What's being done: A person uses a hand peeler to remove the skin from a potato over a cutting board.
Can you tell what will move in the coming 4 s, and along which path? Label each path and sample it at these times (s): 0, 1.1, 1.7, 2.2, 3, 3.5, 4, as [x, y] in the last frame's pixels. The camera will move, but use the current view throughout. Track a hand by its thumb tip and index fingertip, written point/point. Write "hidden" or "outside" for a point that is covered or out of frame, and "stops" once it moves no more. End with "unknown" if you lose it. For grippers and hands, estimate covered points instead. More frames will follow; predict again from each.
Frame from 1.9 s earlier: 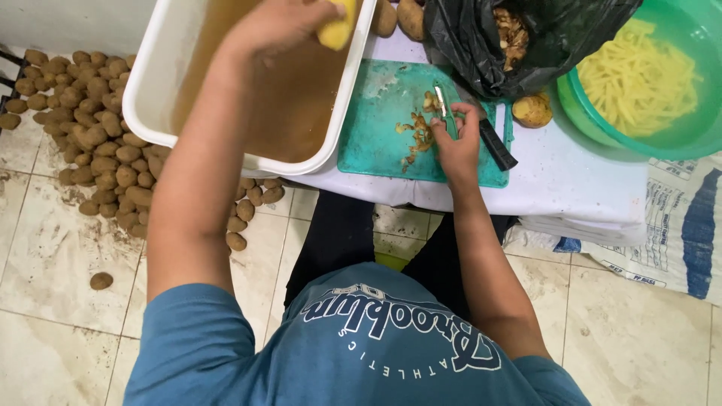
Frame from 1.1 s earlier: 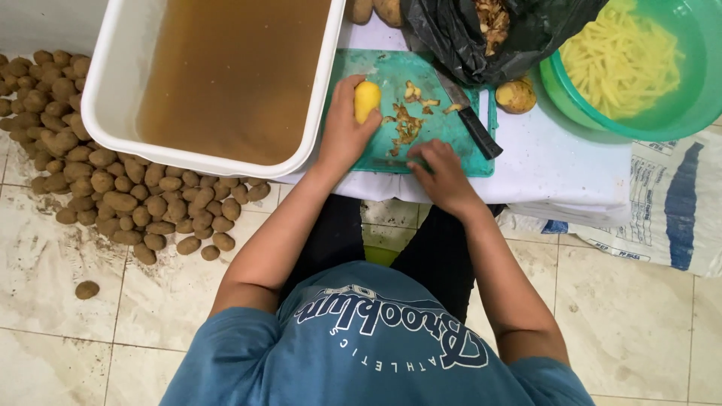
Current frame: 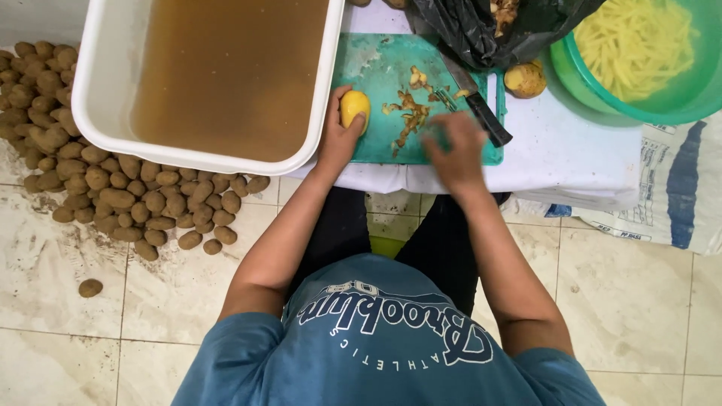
green hand peeler: [447, 104] [447, 104] [447, 104] [447, 104] [456, 114] [458, 111] [416, 121]
pile of potato peels: [412, 114] [407, 102] hidden hidden [429, 113] stops
right hand: [422, 139]/[427, 125] [395, 112]/[395, 100] [389, 128]/[384, 118] [390, 148]/[393, 143] [457, 125]/[467, 115] [461, 117]/[466, 113] [425, 130]/[423, 119]

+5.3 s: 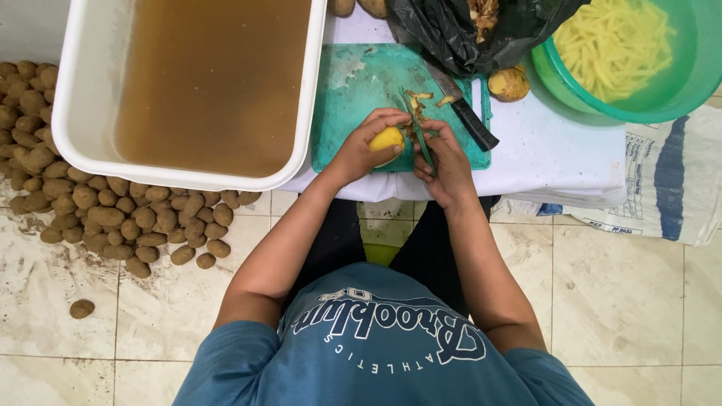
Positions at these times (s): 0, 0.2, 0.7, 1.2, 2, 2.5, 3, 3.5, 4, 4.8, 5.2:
partly peeled yellow potato: [386, 144] [386, 145] [385, 149] [377, 152] [373, 124] [378, 115] [380, 114] [377, 118] [387, 118] [388, 125] [382, 117]
green hand peeler: [417, 129] [424, 128] [452, 119] [423, 147] [425, 132] [386, 131] [387, 130] [389, 131] [429, 114] [414, 106] [429, 104]
left hand: [402, 149]/[408, 120] [400, 150]/[407, 119] [397, 142]/[407, 129] [389, 141]/[402, 129] [372, 106]/[381, 96] [371, 85]/[392, 109] [373, 86]/[392, 106] [370, 94]/[385, 99] [375, 93]/[385, 108] [385, 100]/[395, 114] [374, 85]/[402, 113]
right hand: [426, 138]/[422, 128] [432, 135]/[430, 124] [461, 135]/[460, 122] [430, 152]/[429, 140] [433, 143]/[432, 135] [397, 138]/[398, 116] [396, 137]/[395, 100] [398, 140]/[391, 114] [429, 120]/[434, 97] [407, 111]/[415, 101] [416, 109]/[430, 94]

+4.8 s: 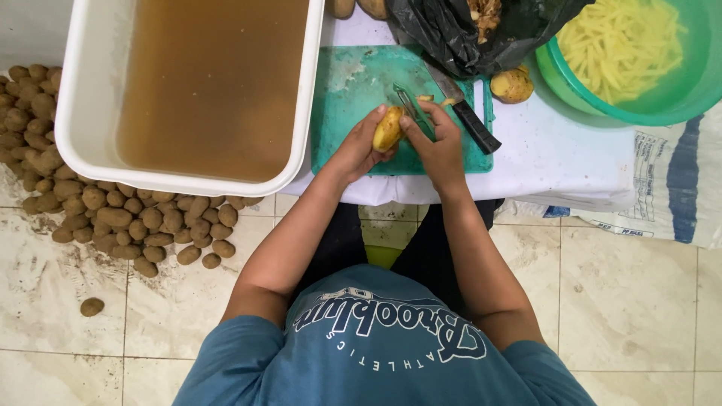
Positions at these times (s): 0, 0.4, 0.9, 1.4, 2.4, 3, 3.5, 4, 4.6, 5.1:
green hand peeler: [413, 112] [429, 109] [389, 136] [392, 141] [420, 122] [388, 144] [395, 138] [393, 141] [391, 141] [398, 139]
left hand: [384, 104]/[395, 119] [372, 90]/[401, 118] [377, 94]/[399, 120] [384, 93]/[409, 119] [392, 100]/[411, 107] [383, 100]/[405, 105] [384, 100]/[406, 105] [392, 101]/[416, 101] [387, 105]/[407, 109] [386, 108]/[408, 107]
right hand: [407, 116]/[414, 106] [415, 114]/[431, 98] [399, 140]/[395, 138] [403, 147]/[404, 109] [428, 126]/[422, 102] [401, 145]/[403, 108] [407, 142]/[404, 115] [404, 149]/[410, 116] [403, 148]/[401, 119] [409, 142]/[405, 118]

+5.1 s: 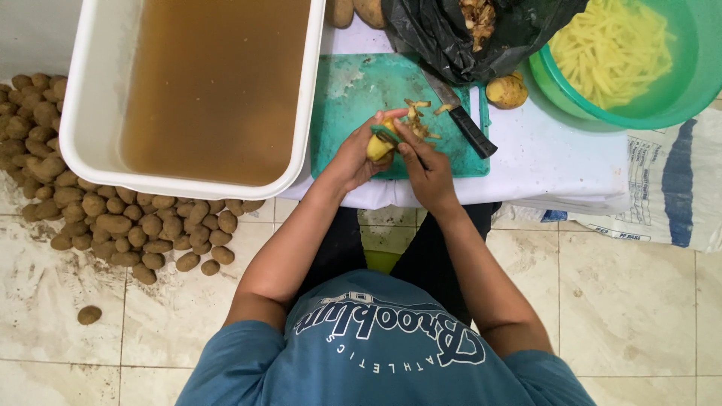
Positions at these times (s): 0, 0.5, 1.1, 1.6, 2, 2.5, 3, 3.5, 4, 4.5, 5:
green hand peeler: [394, 141] [399, 136] [422, 115] [409, 131] [379, 138] [379, 138] [383, 134] [403, 127] [414, 121] [379, 140] [389, 129]
left hand: [381, 112]/[403, 110] [384, 121]/[403, 114] [391, 109]/[405, 100] [370, 105]/[391, 116] [370, 107]/[391, 108] [370, 108]/[390, 110] [369, 111]/[391, 113] [378, 116]/[399, 118] [369, 110]/[389, 107] stops
right hand: [405, 144]/[400, 121] [413, 144]/[408, 122] [430, 116]/[418, 107] [404, 130]/[402, 114] [385, 138]/[391, 106] [386, 142]/[388, 114] [392, 139]/[388, 121] [412, 121]/[404, 130] [421, 123]/[419, 101] [385, 144]/[391, 111] [398, 135]/[390, 125]

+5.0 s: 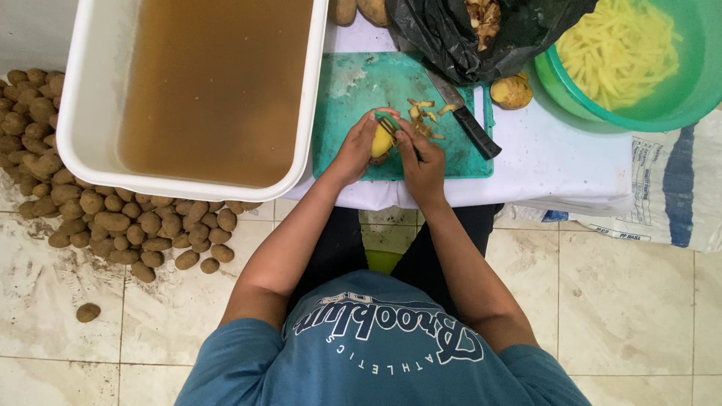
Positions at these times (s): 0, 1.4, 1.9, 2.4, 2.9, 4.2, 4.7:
green hand peeler: [394, 130] [420, 124] [431, 120] [432, 121] [430, 126] [397, 130] [394, 139]
right hand: [403, 136]/[395, 125] [424, 126]/[408, 123] [421, 125]/[422, 124] [414, 132]/[431, 114] [423, 124]/[431, 109] [410, 133]/[404, 111] [408, 140]/[400, 119]

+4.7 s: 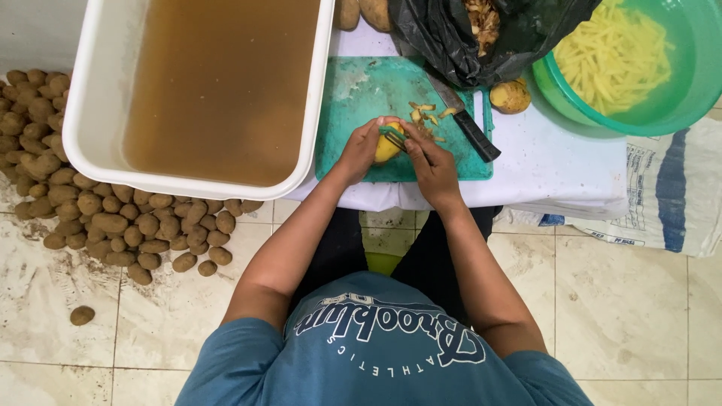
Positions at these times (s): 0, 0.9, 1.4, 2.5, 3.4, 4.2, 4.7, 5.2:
partly peeled yellow potato: [388, 142] [390, 135] [392, 115] [257, 99] [229, 26] [232, 47] [416, 106] [395, 123]
green hand peeler: [398, 141] [447, 122] [435, 126] [440, 133] [444, 131] [440, 137] [446, 133] [449, 133]
left hand: [383, 116]/[402, 121] [393, 132]/[392, 118] [381, 98]/[405, 100] [271, 121]/[259, 92] [235, 7]/[255, 24] [241, 61]/[224, 23] [415, 133]/[418, 93] [388, 100]/[403, 104]
right hand: [412, 141]/[403, 121] [430, 127]/[440, 118] [435, 131]/[445, 125] [431, 140]/[440, 133] [435, 139]/[442, 136] [430, 144]/[440, 139] [429, 144]/[448, 131] [433, 144]/[456, 123]

